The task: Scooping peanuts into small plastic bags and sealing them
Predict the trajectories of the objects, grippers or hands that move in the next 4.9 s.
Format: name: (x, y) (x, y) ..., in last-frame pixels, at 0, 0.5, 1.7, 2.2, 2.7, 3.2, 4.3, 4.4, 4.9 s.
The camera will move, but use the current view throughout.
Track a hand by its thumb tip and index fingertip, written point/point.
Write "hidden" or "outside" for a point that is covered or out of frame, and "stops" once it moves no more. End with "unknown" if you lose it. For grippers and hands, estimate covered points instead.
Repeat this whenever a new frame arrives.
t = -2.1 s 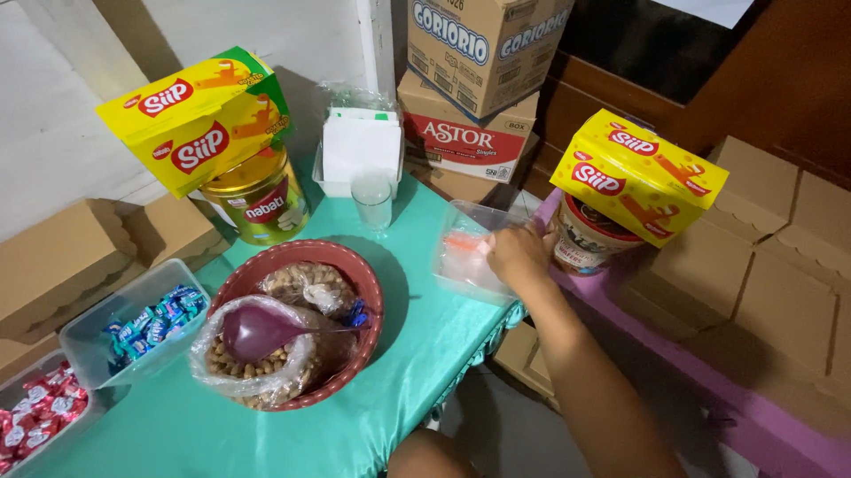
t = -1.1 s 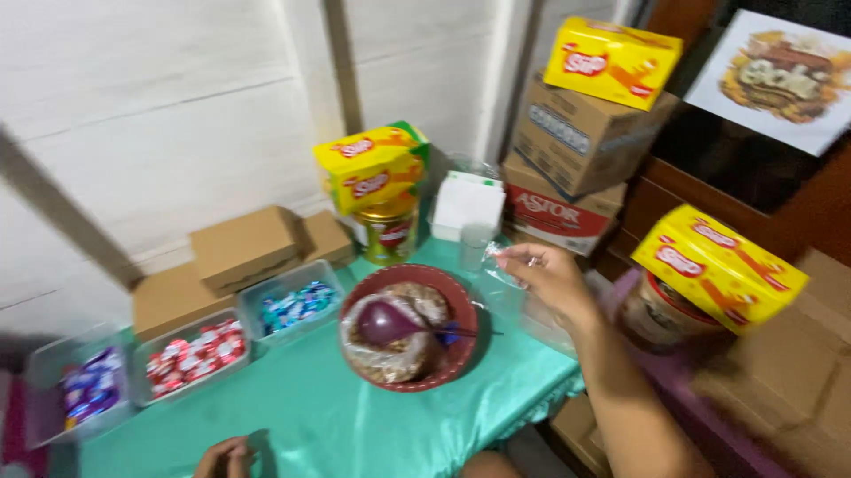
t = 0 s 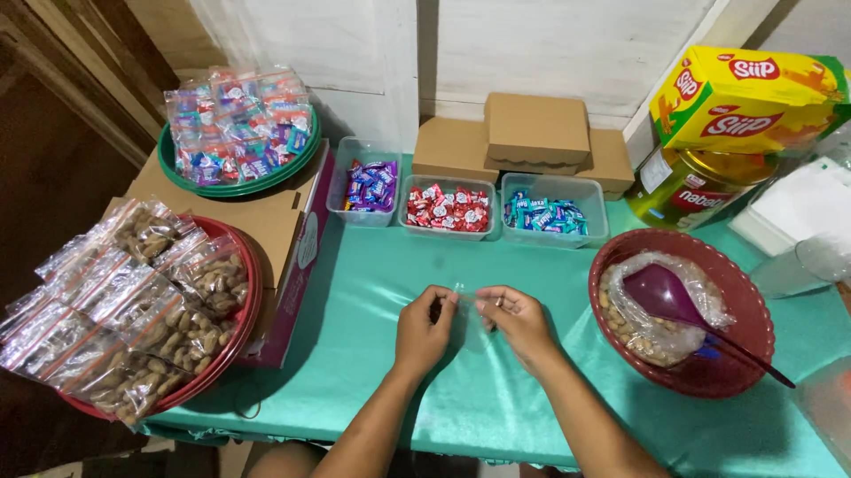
small clear zip bag: (464, 316) (470, 317) (475, 328) stops
left hand: (453, 298)/(456, 305) (448, 296)/(453, 302) (464, 308)/(457, 285) (460, 305)/(463, 308) (462, 307)/(467, 309) (466, 307)/(472, 308) (459, 303)/(462, 306) stops
right hand: (477, 305)/(477, 293) (485, 300)/(498, 287) (484, 302)/(473, 300) (480, 300)/(478, 293) (471, 304)/(485, 305) (467, 310)/(471, 296) stops

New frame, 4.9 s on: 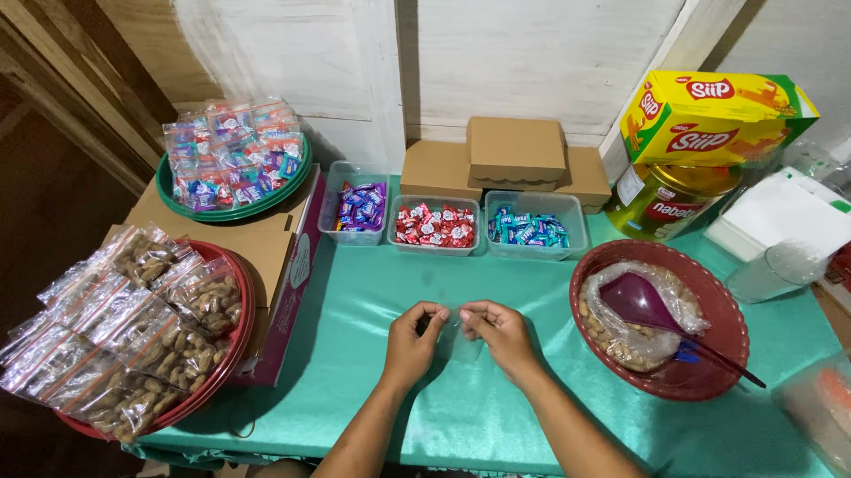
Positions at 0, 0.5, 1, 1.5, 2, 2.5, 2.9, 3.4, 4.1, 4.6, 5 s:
small clear zip bag: (460, 336) (463, 340) (459, 315) (476, 303) (469, 302) (458, 301) (459, 297) (454, 307) (441, 308) (446, 314) (448, 315)
left hand: (445, 313)/(448, 316) (446, 310)/(452, 312) (445, 313)/(450, 324) (445, 320)/(454, 307) (445, 318)/(452, 311) (444, 316)/(455, 312) (446, 320)/(451, 322) (443, 321)/(436, 335) (432, 306)/(412, 281) (427, 306)/(419, 288) (432, 308)/(421, 287)

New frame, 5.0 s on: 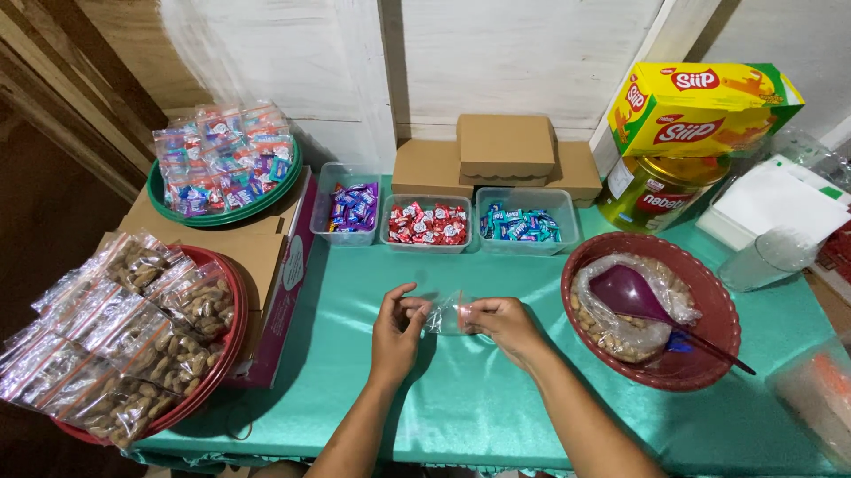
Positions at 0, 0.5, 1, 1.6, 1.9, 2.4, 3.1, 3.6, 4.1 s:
small clear zip bag: (444, 315) (438, 310) (452, 329) (452, 333) (454, 333) (450, 329) (440, 317) stops
purple plastic spoon: (652, 305) (652, 305) (652, 305) (652, 305) (652, 305) (652, 305) (652, 305) (650, 300) (676, 303)
left hand: (427, 308)/(416, 287) (426, 313)/(398, 277) (465, 345)/(451, 296) (467, 350)/(457, 303) (466, 347)/(459, 310) (461, 338)/(453, 304) (450, 329)/(438, 298) (445, 328)/(432, 296) (445, 324)/(431, 293)
right hand: (461, 316)/(460, 309) (464, 324)/(459, 307) (467, 332)/(449, 316) (468, 326)/(453, 325) (459, 329)/(451, 322) (468, 325)/(457, 315) (573, 280)/(569, 260) (680, 317)/(688, 308) (701, 316)/(697, 305)

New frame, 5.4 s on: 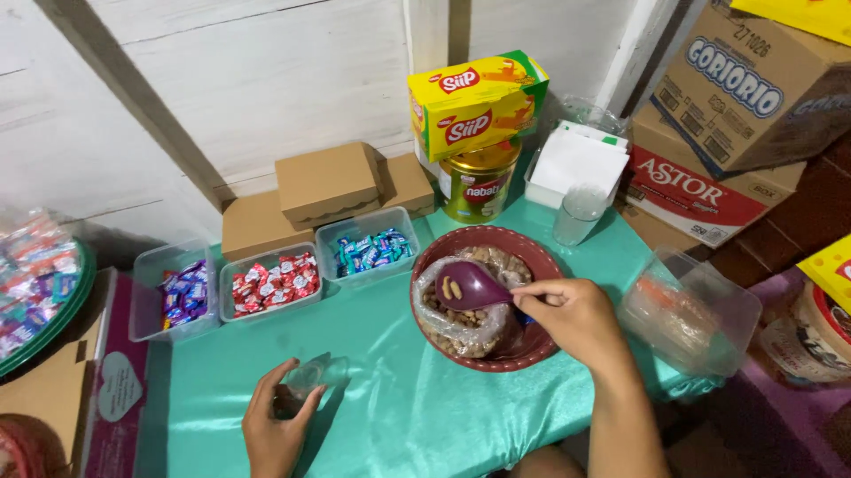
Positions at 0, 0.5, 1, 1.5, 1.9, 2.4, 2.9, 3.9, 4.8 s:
small clear zip bag: (311, 376) (311, 381) (297, 389) (303, 387) (307, 384) (315, 378) stops
purple plastic spoon: (489, 289) (384, 328) (316, 368) (376, 331) (482, 301) (472, 309) (503, 286) (495, 289) (482, 297)
right hand: (517, 298)/(511, 292) (422, 343)/(417, 339) (344, 372)/(340, 361) (408, 355)/(410, 334) (516, 322)/(512, 297) (509, 315)/(487, 302) (535, 308)/(522, 285) (522, 299)/(513, 294) (506, 304)/(496, 300)

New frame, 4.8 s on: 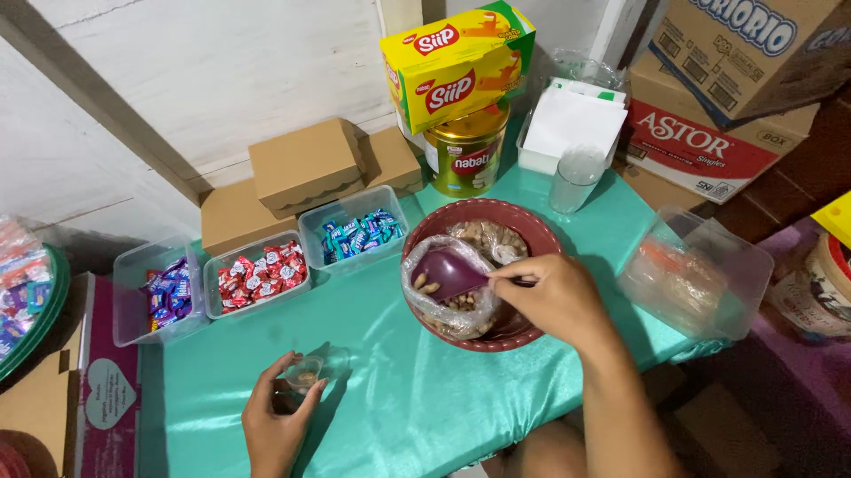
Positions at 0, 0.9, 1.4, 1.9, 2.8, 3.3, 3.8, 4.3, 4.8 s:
small clear zip bag: (308, 372) (313, 370) (288, 382) (271, 385) (279, 380) (280, 379) (283, 376) stops
purple plastic spoon: (471, 278) (444, 259) (319, 330) (271, 370) (486, 240) (488, 256) (491, 259) (487, 263) (475, 270)
left hand: (322, 382)/(293, 353) (326, 379)/(295, 354) (306, 379)/(275, 356) (296, 380)/(258, 358) (286, 382)/(257, 363) (286, 380)/(260, 360) (290, 381)/(263, 361) stops
right hand: (496, 284)/(486, 279) (479, 275)/(479, 271) (352, 342)/(353, 329) (302, 377)/(293, 367) (515, 266)/(520, 251) (505, 269)/(509, 256) (515, 267)/(514, 274) (510, 270)/(506, 272) (501, 274)/(494, 278)

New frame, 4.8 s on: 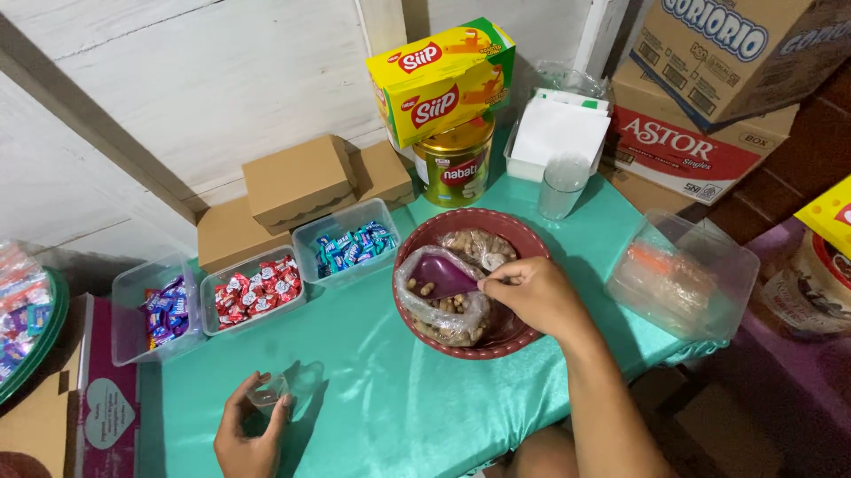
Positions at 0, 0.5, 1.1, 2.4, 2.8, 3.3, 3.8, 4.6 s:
small clear zip bag: (277, 389) (278, 389) (280, 388) (262, 407) (262, 407) (283, 389) stops
purple plastic spoon: (459, 280) (447, 286) (458, 276) (283, 376) (279, 378) (354, 307) (482, 278) (486, 279)
right hand: (483, 283)/(479, 287) (467, 292)/(467, 299) (490, 283)/(498, 297) (311, 388)/(314, 374) (310, 393)/(310, 377) (385, 322)/(393, 318) (500, 293)/(497, 275) (509, 289)/(499, 277)

